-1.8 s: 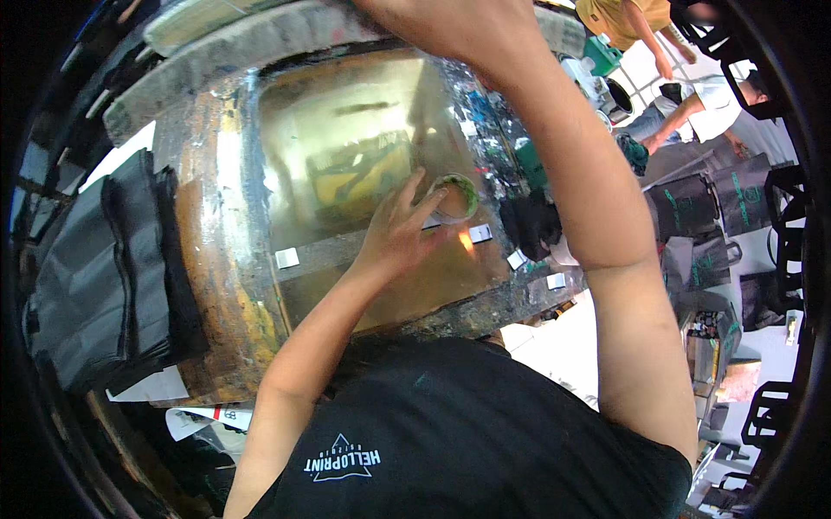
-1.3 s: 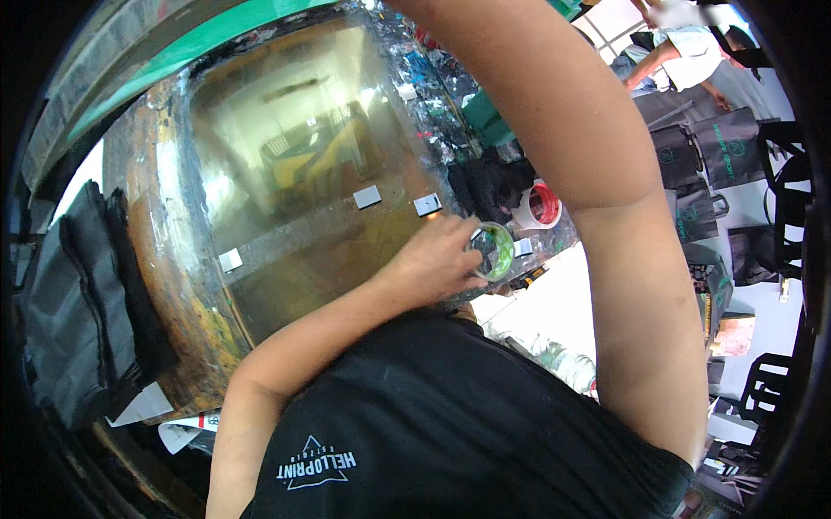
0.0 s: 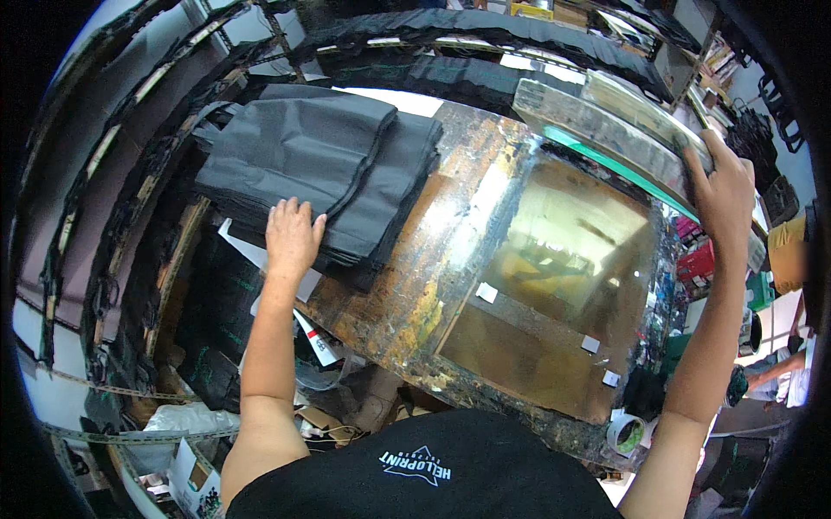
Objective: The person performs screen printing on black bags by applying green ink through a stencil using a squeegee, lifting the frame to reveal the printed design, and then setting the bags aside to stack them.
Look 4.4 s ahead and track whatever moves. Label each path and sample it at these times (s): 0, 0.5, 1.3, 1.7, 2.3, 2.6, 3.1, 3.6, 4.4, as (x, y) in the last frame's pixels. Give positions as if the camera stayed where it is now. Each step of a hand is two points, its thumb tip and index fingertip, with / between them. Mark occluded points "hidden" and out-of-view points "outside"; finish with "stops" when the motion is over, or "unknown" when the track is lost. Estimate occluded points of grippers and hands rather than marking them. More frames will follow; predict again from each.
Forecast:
wooden printing screen with green mesh: (617, 149) (620, 152) (633, 159) (638, 165) (655, 174) (648, 172) (634, 177) (640, 182) (661, 181)
wooden squeegee: (649, 114) (642, 124) (647, 126) (644, 123) (647, 130) (622, 114) hidden hidden (665, 141)
black tote bag: (292, 153) (301, 154) (323, 123) (459, 213) (545, 248) (555, 244) (568, 254) (571, 257) (561, 259)
left hand: (321, 218)/(304, 208) (309, 213)/(294, 216) (331, 142)/(325, 139) (557, 285)/(551, 280) (584, 300)/(581, 264) (578, 300)/(581, 243) (597, 322)/(601, 279) (577, 323)/(584, 291) (606, 258)/(596, 205)
right hand: (687, 148)/(703, 135) (681, 155)/(700, 154) (678, 150)/(698, 150) (673, 146)/(694, 136) (678, 137)/(701, 164) (676, 130)/(695, 164) (682, 132)/(701, 161) (676, 136)/(697, 155) (678, 142)/(698, 166)

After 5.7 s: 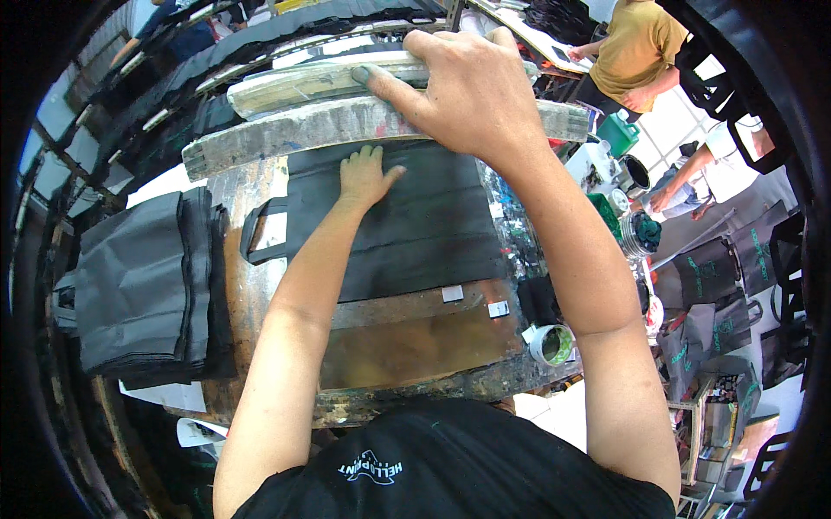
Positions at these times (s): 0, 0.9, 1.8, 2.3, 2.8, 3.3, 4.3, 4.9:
wooden printing screen with green mesh: (377, 123) (382, 91) (369, 104) (380, 110) (374, 121) (373, 131) (374, 131) (381, 118)
wooden squeegee: (370, 75) (353, 19) (288, 44) (302, 48) (260, 72) (267, 76) (281, 86) (310, 80)
black tote bag: (392, 221) (389, 191) (377, 220) (385, 210) (385, 225) (390, 222) stops
left hand: (397, 175)/(377, 144) (303, 180)/(307, 158) (366, 292)/(350, 273) (418, 267)/(393, 224) (436, 277)/(405, 232) (437, 283)/(401, 233) (449, 334)/(431, 279) (449, 336)/(430, 282)
right hand: (372, 83)/(416, 57) (348, 8)/(414, 34) (360, 14)/(413, 22) (357, 25)/(419, 40) (345, 29)/(413, 44) (365, 31)/(431, 47) (364, 52)/(417, 41) (366, 52)/(421, 50)

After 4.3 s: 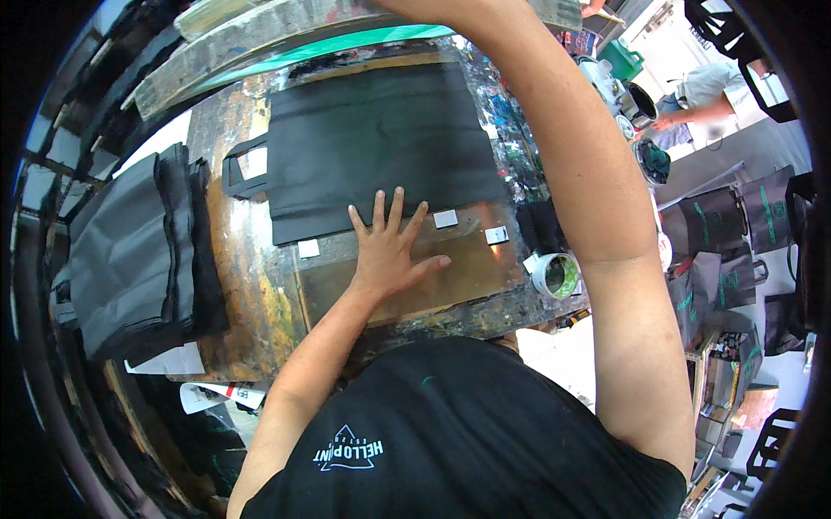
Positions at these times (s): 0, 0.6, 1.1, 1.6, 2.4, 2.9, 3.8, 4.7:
wooden printing screen with green mesh: (338, 39) (344, 25) (345, 97) (365, 129) (370, 125) (366, 122) (368, 125) (374, 140)
wooden squeegee: (234, 10) (266, 2) (351, 52) (379, 174) (390, 175) (393, 185) (401, 188) (390, 39)
black tote bag: (379, 149) (378, 149) (241, 175) stops
left hand: (444, 263)/(423, 204) (444, 266)/(422, 208) (217, 187)/(212, 152) (322, 269)/(272, 240) (329, 265)/(273, 234) (329, 262)/(274, 235) (332, 268)/(275, 237) (329, 270)/(273, 240)
right hand: outside outside (348, 62)/(391, 27) (407, 175)/(397, 139) (428, 182)/(414, 154) (431, 197)/(418, 168) (426, 197)/(404, 159) (420, 43)/(402, 17)

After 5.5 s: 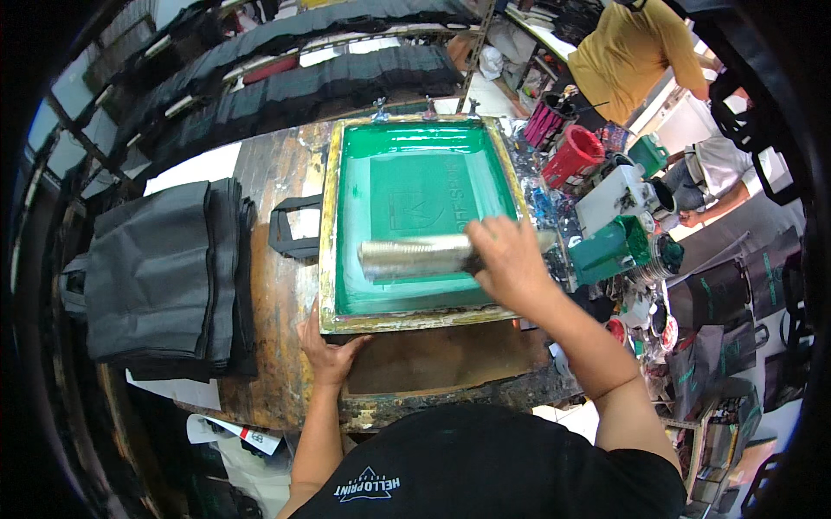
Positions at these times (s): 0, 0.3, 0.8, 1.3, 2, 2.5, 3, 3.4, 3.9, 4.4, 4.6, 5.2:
wooden squeegee: (448, 254) (429, 283) (435, 298) (435, 295) (429, 288) (430, 291) (426, 260) (435, 210) (410, 130) (409, 133) (408, 136) (426, 198)
left hand: (371, 339)/(320, 299) (361, 333)/(312, 299) (363, 331)/(313, 297) (362, 333)/(313, 298) (355, 327)/(309, 296) (361, 328)/(311, 293) (365, 335)/(317, 299) (367, 338)/(314, 301) (373, 349)/(315, 307) (374, 352)/(314, 309) (373, 351)/(314, 308) (365, 341)/(314, 303)
right hand: (484, 265)/(471, 233) (459, 295)/(451, 271) (452, 326)/(453, 305) (458, 327)/(458, 317) (604, 360)/(608, 359) (459, 343)/(453, 301) (459, 271)/(451, 256) (470, 214)/(462, 194) (434, 122)/(422, 110) (429, 135)/(420, 111) (431, 139)/(422, 114) (450, 206)/(441, 180)

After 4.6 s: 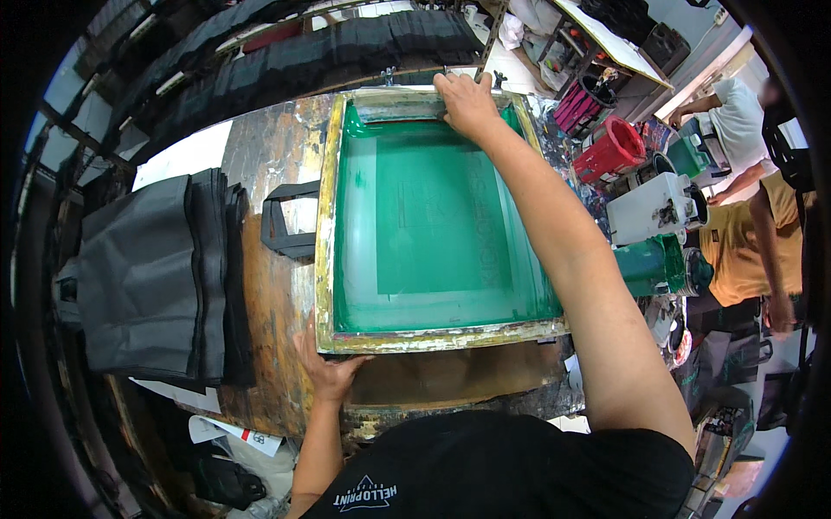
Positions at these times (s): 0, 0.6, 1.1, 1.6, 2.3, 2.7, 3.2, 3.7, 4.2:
wooden squeegee: (423, 108) (442, 181) (449, 268) (441, 120) (426, 117) (432, 113) (430, 119) (431, 172) (439, 276)
left hand: (377, 358)/(313, 312) (370, 346)/(313, 306) (367, 339)/(313, 300) (371, 346)/(324, 312) (374, 325)/(310, 264) (418, 127)/(384, 94) (415, 128)/(380, 119) (418, 189)/(381, 180) (422, 296)/(389, 284)
right hand: (450, 114)/(441, 86) (471, 199)/(462, 169) (490, 282)/(482, 262) (476, 130)/(465, 106) (454, 114)/(443, 98) (473, 124)/(470, 99) (476, 128)/(476, 109) (490, 183)/(492, 167) (509, 277)/(507, 270)

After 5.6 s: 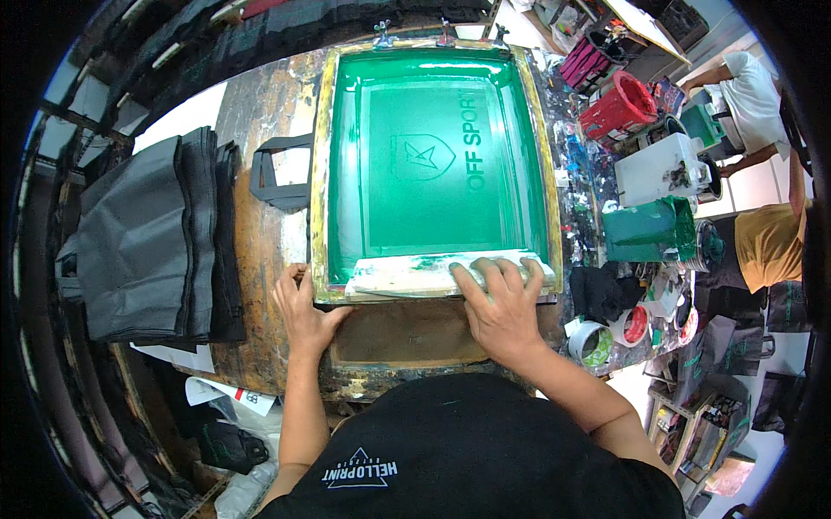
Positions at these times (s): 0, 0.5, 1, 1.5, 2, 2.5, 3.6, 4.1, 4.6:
wooden printing screen with green mesh: (435, 166) (437, 168) (438, 124) (452, 54) (431, 44) (408, 39) (425, 46) (428, 27) (406, 39)
wooden squeegee: (444, 274) (448, 271) (461, 189) outside outside outside outside outside outside
black tote bag: (278, 174) (278, 174) (278, 174) (278, 174) (432, 163) (436, 150) (117, 206) (93, 181) (88, 242)
left hand: (354, 309)/(311, 266) (348, 307)/(296, 275) (288, 241)/(238, 208) (314, 224)/(269, 211) (331, 230)/(304, 226) (308, 178)/(308, 133) (89, 283)/(86, 292) (34, 223)/(28, 222) (101, 307)/(87, 316)
right hand: (474, 296)/(457, 268) (485, 294)/(468, 260) (487, 214)/(498, 146) outside outside outside outside outside outside

